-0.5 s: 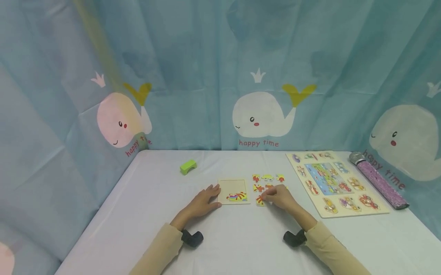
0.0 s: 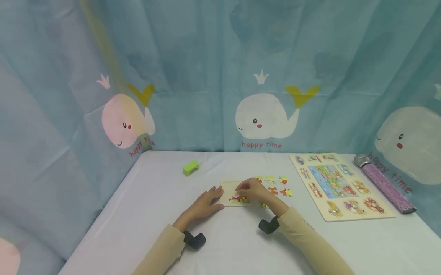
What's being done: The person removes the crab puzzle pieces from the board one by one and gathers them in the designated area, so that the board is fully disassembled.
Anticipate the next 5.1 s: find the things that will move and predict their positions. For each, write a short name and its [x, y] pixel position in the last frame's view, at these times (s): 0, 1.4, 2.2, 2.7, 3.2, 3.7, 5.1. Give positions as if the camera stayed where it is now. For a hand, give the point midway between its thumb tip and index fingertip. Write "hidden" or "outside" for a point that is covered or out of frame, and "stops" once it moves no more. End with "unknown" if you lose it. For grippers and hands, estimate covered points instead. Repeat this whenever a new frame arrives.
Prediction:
jigsaw piece with purple and yellow markings: [235, 199] [234, 199] [236, 199] [235, 197] [261, 193] [277, 202] hidden
right hand: [234, 194] [230, 200] [234, 198] [235, 197] [261, 194] [278, 201] [240, 201]

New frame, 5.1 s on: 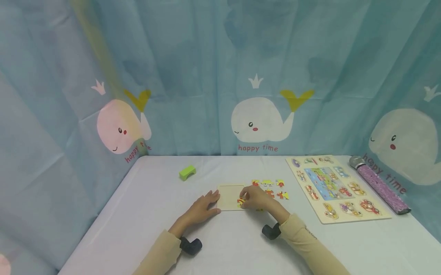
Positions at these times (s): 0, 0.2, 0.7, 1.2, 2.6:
red and yellow striped corner jigsaw piece: [241, 202] [241, 202] [242, 201] [242, 202] [288, 204]
right hand: [237, 205] [237, 205] [237, 203] [240, 201] [288, 202]

